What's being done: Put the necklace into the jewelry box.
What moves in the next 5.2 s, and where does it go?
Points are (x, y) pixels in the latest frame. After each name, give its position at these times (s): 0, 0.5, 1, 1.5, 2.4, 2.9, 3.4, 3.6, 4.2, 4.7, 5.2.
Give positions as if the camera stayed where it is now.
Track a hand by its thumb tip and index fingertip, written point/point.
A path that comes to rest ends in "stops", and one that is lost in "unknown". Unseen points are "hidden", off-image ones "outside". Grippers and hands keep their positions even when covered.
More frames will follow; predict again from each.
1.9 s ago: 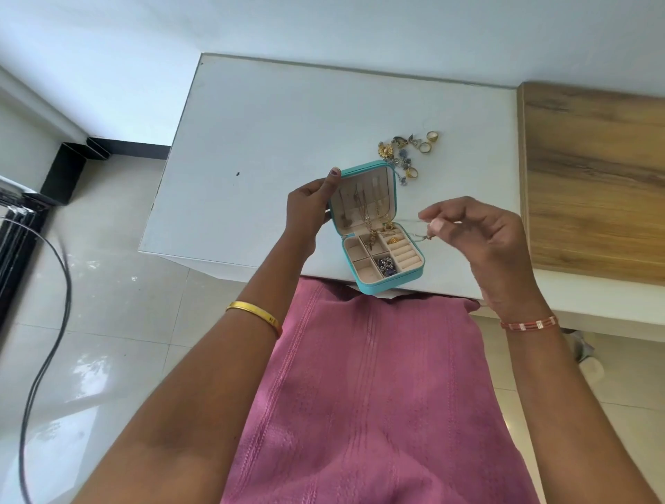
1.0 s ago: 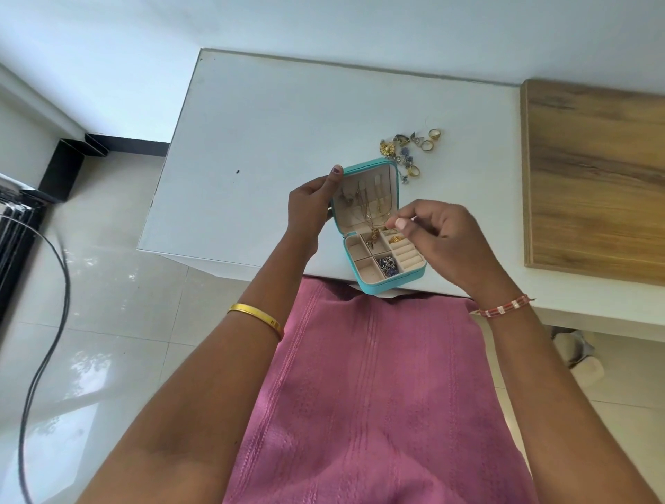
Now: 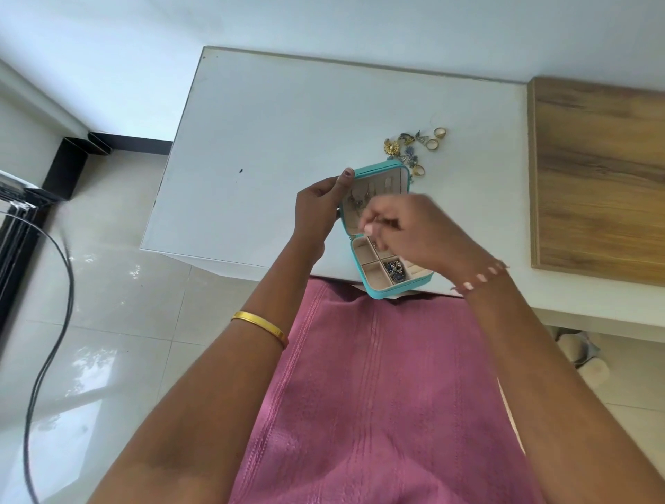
turquoise jewelry box: (382, 231) (382, 229) (380, 228) (377, 224) (383, 230) (381, 233) (382, 235) (383, 236) (378, 223) (375, 224) (347, 186)
thin chain necklace: (367, 223) (380, 231) (384, 231) (375, 236) (370, 220) (366, 213) (371, 213) (371, 214) (371, 206) (370, 207) (343, 172)
left hand: (351, 171)/(359, 184) (350, 168)/(357, 181) (343, 170)/(351, 180) (341, 166)/(348, 177) (352, 167)/(361, 185) (355, 169)/(360, 182) (356, 173)/(361, 185) (356, 173)/(361, 185) (349, 162)/(358, 173) (339, 185)/(354, 190) (313, 152)/(331, 153)
right hand: (372, 221)/(361, 228) (394, 263)/(392, 261) (420, 259)/(413, 232) (393, 300)/(392, 304) (354, 189)/(350, 197) (356, 179)/(357, 177) (368, 181)/(372, 183) (370, 195)/(372, 197) (426, 207)/(423, 200) (404, 233)/(406, 224) (377, 196)/(380, 186)

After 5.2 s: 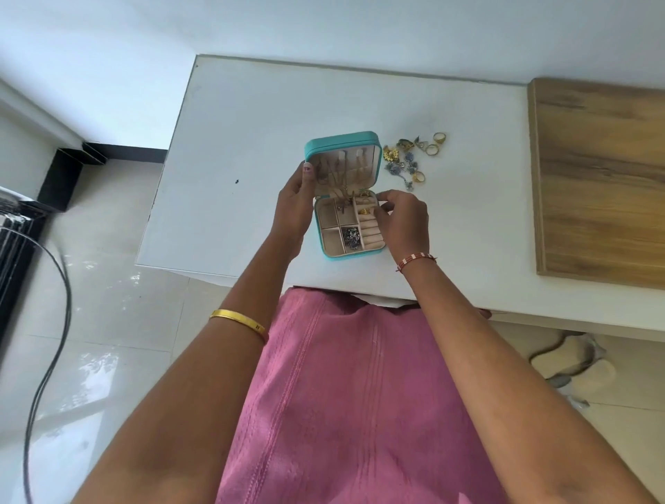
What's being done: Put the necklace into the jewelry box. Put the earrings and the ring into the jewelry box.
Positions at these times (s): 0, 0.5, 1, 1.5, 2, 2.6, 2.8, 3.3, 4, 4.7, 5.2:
turquoise jewelry box: (346, 195) (349, 199) (347, 201) (347, 201) (347, 201) (347, 201) (347, 201) (347, 201) (350, 216) (348, 198) (348, 194)
silver and blue earring: (407, 183) (407, 183) (407, 183) (408, 183) (396, 179) (424, 218) (415, 238) (393, 240) hidden hidden hidden
left hand: (310, 162)/(328, 162) (312, 170)/(317, 165) (315, 212)/(309, 204) (371, 209)/(387, 208) (376, 210)/(393, 207) (377, 228)/(389, 221) (369, 250)/(383, 246) (307, 205)/(290, 183) (322, 218)/(325, 189) (314, 164)/(321, 154) (311, 159)/(318, 161)
right hand: (377, 204)/(380, 194) (382, 201)/(389, 186) (392, 208)/(399, 197) (414, 185)/(413, 176) (406, 176)/(406, 175) (419, 209)/(416, 196) (407, 241)/(401, 228) (389, 239)/(384, 231) (371, 232)/(362, 220) (398, 222)/(393, 218) (413, 169)/(419, 165)

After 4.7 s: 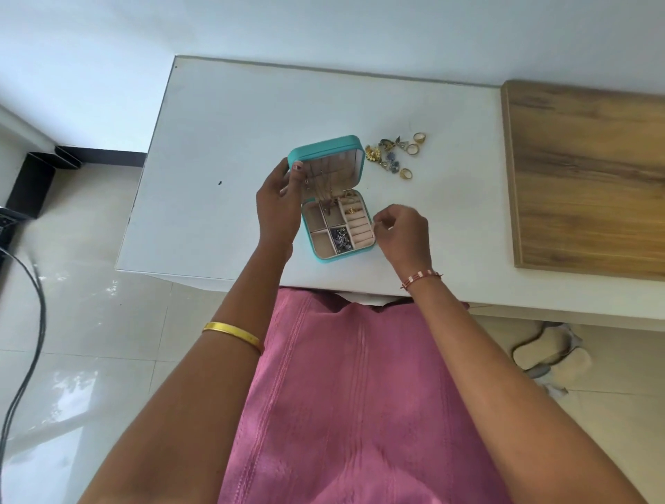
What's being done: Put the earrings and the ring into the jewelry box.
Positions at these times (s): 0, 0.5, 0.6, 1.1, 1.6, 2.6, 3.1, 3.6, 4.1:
blue stone drop earring: (392, 162) (391, 162) (393, 161) (416, 158) (449, 153) (346, 235) (377, 206) (381, 225) hidden
right hand: (382, 220)/(377, 216) (395, 168)/(401, 165) (392, 167)/(400, 161) (406, 166)/(405, 167) (458, 140)/(455, 149) (348, 226)/(338, 218) (385, 197)/(382, 203) (363, 197)/(349, 206) (325, 230)/(325, 223)

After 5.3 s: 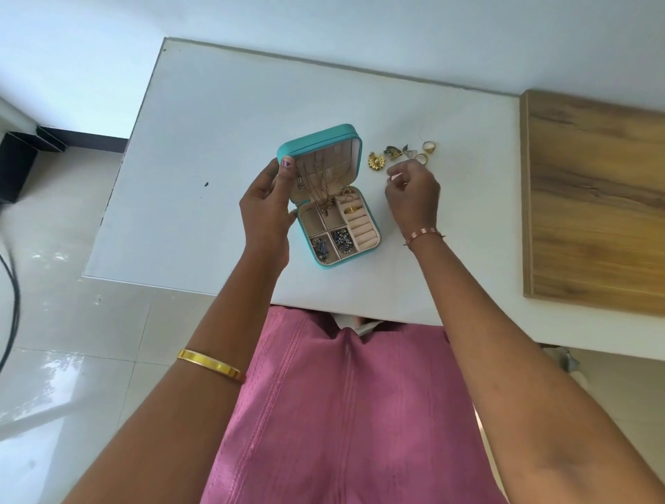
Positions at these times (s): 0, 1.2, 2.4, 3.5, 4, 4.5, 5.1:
small silver cone earring: (392, 177) hidden hidden (315, 221) (315, 221) (315, 221) hidden
dark gold dome earring: (393, 153) (393, 153) (393, 153) (399, 162) (399, 169) (399, 177) (362, 200)
bright gold dome earring: (376, 161) (376, 161) (376, 161) (376, 161) (375, 167) (387, 172) (354, 199)
left hand: (287, 160)/(294, 159) (293, 160)/(297, 159) (294, 185)/(300, 178) stops
right hand: (399, 184)/(391, 173) (406, 164)/(409, 166) (302, 214)/(304, 206) (407, 156)/(398, 150) (375, 167)/(381, 158) (380, 164)/(387, 155) (331, 210)/(326, 201)

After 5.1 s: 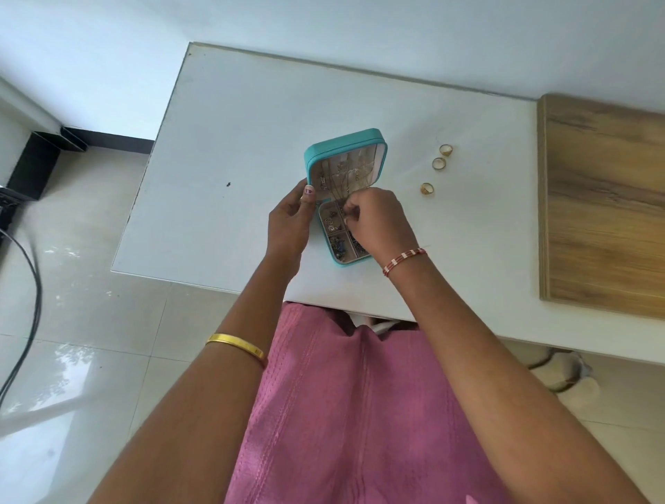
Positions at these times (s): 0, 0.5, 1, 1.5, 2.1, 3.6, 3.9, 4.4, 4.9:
dark gold dome earring: (380, 202) (352, 218) stops
bright gold dome earring: (372, 201) (347, 220) stops
chunky gold ring: (427, 189) (427, 189) (427, 189) (427, 193) (402, 203) (376, 217) stops
right hand: (350, 211)/(345, 202) (379, 202)/(367, 199) (439, 201)/(434, 194) (432, 192)/(429, 192) (398, 208)/(398, 206) (377, 216)/(377, 214) (375, 215)/(382, 213) (444, 184)/(441, 181) (450, 174)/(441, 172)

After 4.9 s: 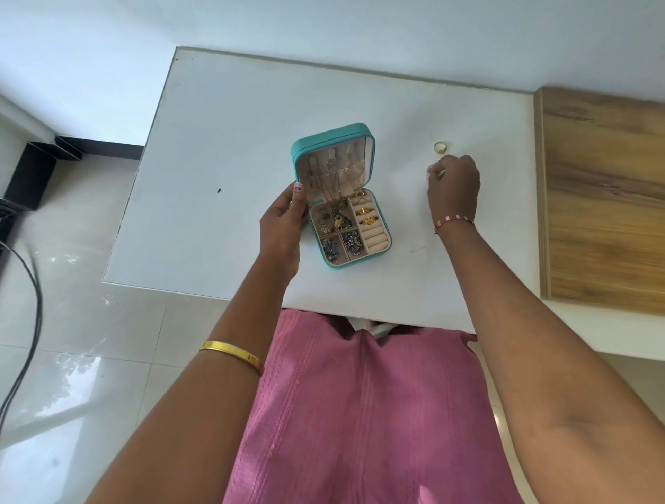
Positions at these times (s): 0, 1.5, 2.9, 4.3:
thin gold ring: (431, 169) (369, 227) stops
gold signet ring: (441, 148) (441, 148) (440, 147) (405, 205)
right hand: (445, 172)/(436, 170) (377, 230)/(371, 227) (440, 167)/(441, 141) (402, 208)/(405, 199)

